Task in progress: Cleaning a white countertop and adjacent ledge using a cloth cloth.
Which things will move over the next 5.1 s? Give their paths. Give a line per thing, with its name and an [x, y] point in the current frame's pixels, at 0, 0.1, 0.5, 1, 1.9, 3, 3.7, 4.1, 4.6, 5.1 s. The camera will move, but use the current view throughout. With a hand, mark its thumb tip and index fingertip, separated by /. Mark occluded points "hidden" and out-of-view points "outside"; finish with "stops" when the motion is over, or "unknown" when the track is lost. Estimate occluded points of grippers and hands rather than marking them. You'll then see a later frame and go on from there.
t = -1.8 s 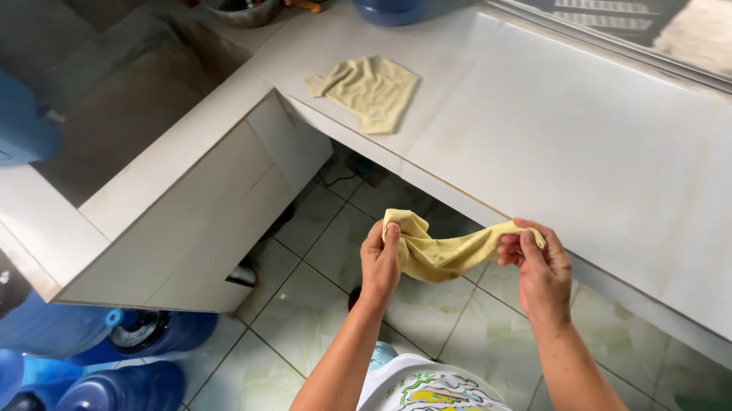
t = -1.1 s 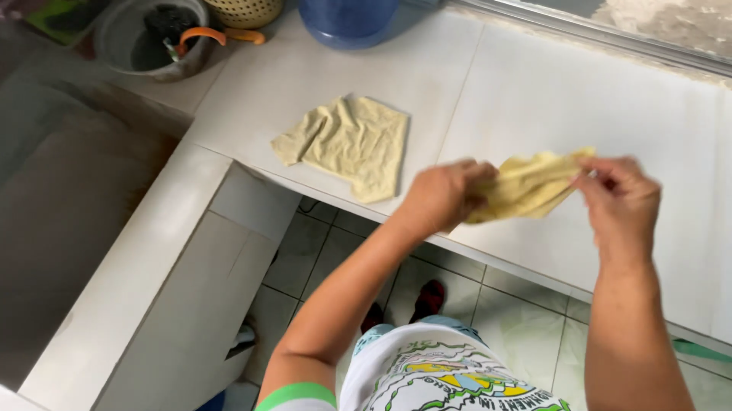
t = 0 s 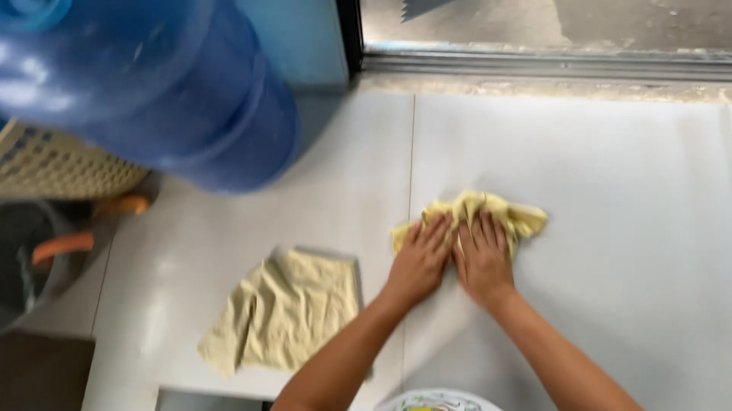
yellow cloth: [471, 217] [468, 154] [463, 125] [471, 294] [491, 259] [101, 325] [116, 332] stops
pale yellow cloth: [288, 312] [288, 312] [288, 312] [288, 312] [288, 312] [191, 342] [278, 276] [286, 203] [271, 358] outside
left hand: [449, 255]/[454, 226] [441, 187]/[448, 160] [442, 158]/[448, 138] [445, 352]/[455, 321] [463, 309]/[466, 276] [223, 403]/[214, 374] [296, 292]/[301, 266] [291, 220]/[297, 196] [274, 359]/[282, 344] outside
right hand: [457, 250]/[463, 222] [450, 184]/[457, 157] [449, 157]/[456, 132] [465, 356]/[466, 325] [478, 288]/[473, 273] [101, 394]/[77, 350] [326, 318]/[309, 295] [320, 218]/[305, 206] [317, 365]/[299, 356] outside

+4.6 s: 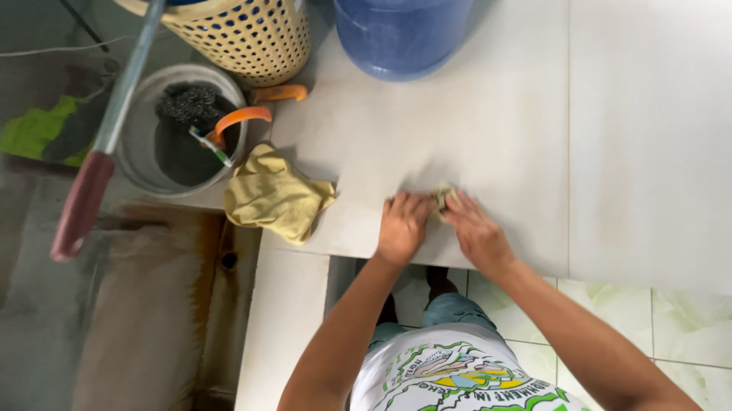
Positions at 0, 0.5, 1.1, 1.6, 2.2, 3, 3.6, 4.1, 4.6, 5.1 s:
pale yellow cloth: [439, 202] [476, 263] [264, 309] [167, 410] [176, 394] [170, 394] [221, 374] [195, 399] outside outside
left hand: [425, 214]/[434, 201] [422, 269]/[422, 260] [242, 304]/[240, 287] outside outside/[159, 398] [115, 405]/[138, 385] [163, 376]/[181, 370] [147, 402]/[159, 392] outside outside
right hand: [461, 223]/[446, 214] [541, 254]/[523, 251] [239, 300]/[223, 298] outside outside outside [159, 383]/[186, 368] outside/[167, 400] outside outside

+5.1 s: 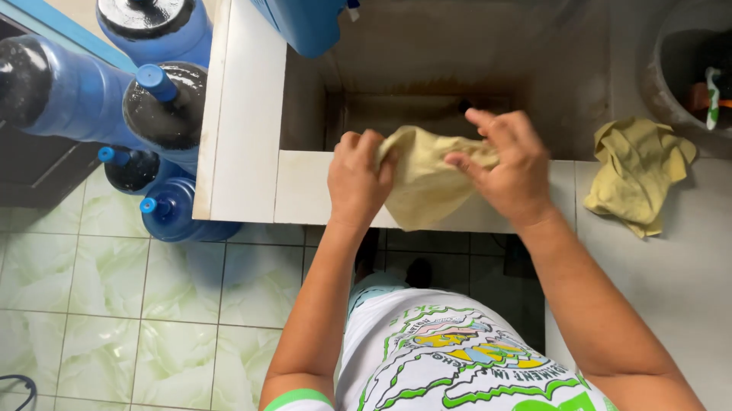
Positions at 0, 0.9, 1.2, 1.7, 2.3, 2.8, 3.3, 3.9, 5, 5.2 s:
pale yellow cloth: [429, 174] [471, 227] [480, 161] [440, 225] [384, 230] [355, 193] [299, 220] [261, 230] [245, 104] [249, 172]
left hand: [392, 154]/[380, 147] [457, 254]/[455, 222] [469, 176]/[470, 147] [423, 258]/[419, 233] [350, 260]/[356, 232] [334, 213]/[336, 189] [279, 244]/[277, 216] [235, 250]/[233, 226] [237, 127]/[233, 101] [233, 194]/[235, 171]
right hand: [446, 160]/[473, 121] [474, 254]/[471, 225] [485, 181]/[484, 153] [435, 251]/[429, 224] [369, 256]/[367, 229] [346, 209]/[346, 184] [291, 234]/[283, 211] [257, 252]/[247, 225] [240, 121]/[229, 101] [253, 194]/[234, 177]

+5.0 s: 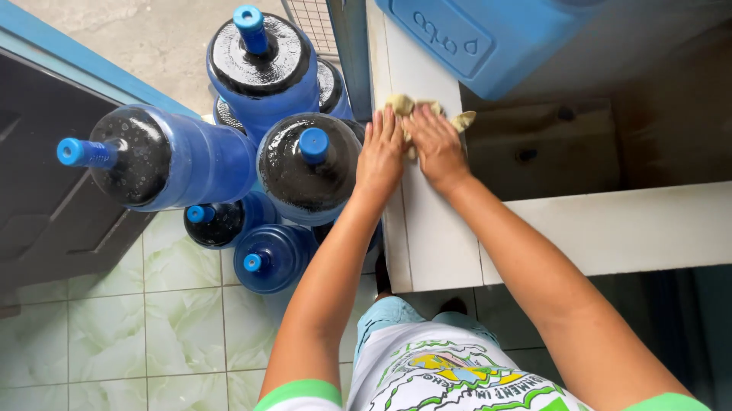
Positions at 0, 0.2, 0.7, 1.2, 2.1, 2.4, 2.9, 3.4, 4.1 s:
pale yellow cloth: [419, 118] [440, 193] [538, 233] [723, 160] outside outside outside outside outside
left hand: [401, 144]/[397, 115] [418, 219]/[419, 193] [521, 258]/[518, 232] [685, 191]/[697, 159] outside outside outside outside outside
right hand: [418, 137]/[406, 116] [446, 218]/[430, 201] [560, 262]/[540, 246] outside/[730, 168] outside outside outside outside outside

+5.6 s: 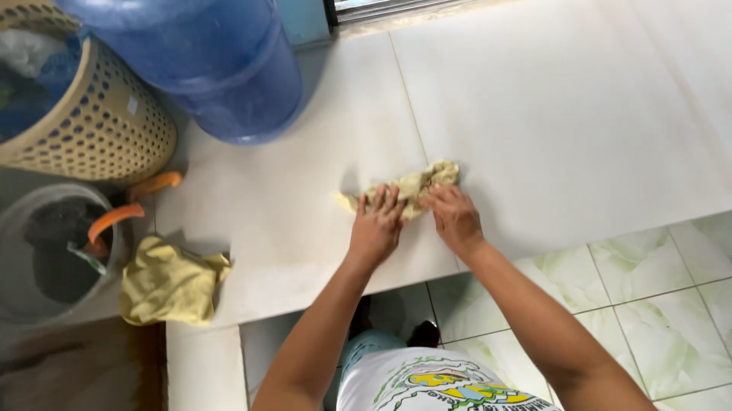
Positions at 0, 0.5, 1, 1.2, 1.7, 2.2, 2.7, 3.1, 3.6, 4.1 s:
pale yellow cloth: [403, 191] [496, 328] [460, 254] [445, 238] [399, 75] [409, 86] [471, 260] [470, 241] [439, 100] [443, 67]
left hand: [401, 219]/[402, 200] [432, 307]/[428, 300] [422, 253]/[414, 225] [433, 268]/[427, 239] [395, 93]/[391, 72] [401, 108]/[401, 91] [465, 297]/[464, 270] [475, 278]/[463, 250] [443, 120]/[433, 102] [442, 88]/[438, 69]
right hand: [437, 206]/[424, 201] [560, 302]/[540, 290] [497, 231]/[505, 200] [449, 264]/[456, 228] [404, 92]/[406, 68] [421, 106]/[420, 89] [499, 287]/[491, 262] [480, 272]/[479, 245] [448, 120]/[447, 95] [453, 88]/[452, 73]

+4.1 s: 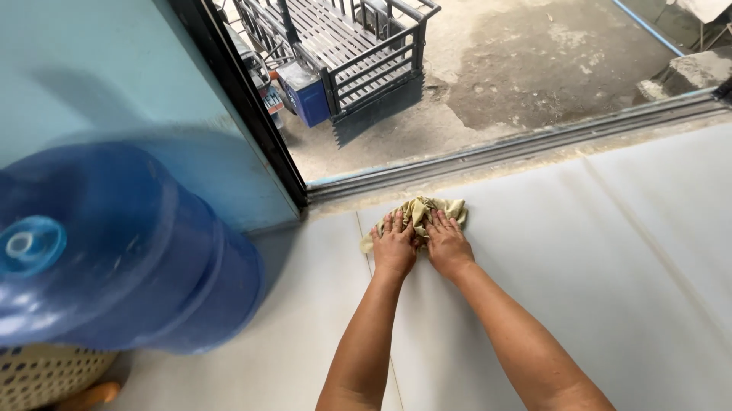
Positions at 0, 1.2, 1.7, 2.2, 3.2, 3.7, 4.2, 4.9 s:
pale yellow cloth: [417, 218] outside [448, 261] [433, 209] outside outside [461, 251] [456, 226]
left hand: [417, 241]/[412, 219] outside [453, 287]/[439, 264] [433, 226]/[424, 205] outside outside [465, 271]/[457, 256] [452, 247]/[445, 226]
right hand: [429, 240]/[428, 222] outside [461, 286]/[456, 259] [442, 226]/[440, 210] outside outside [478, 272]/[471, 252] [473, 248]/[469, 232]

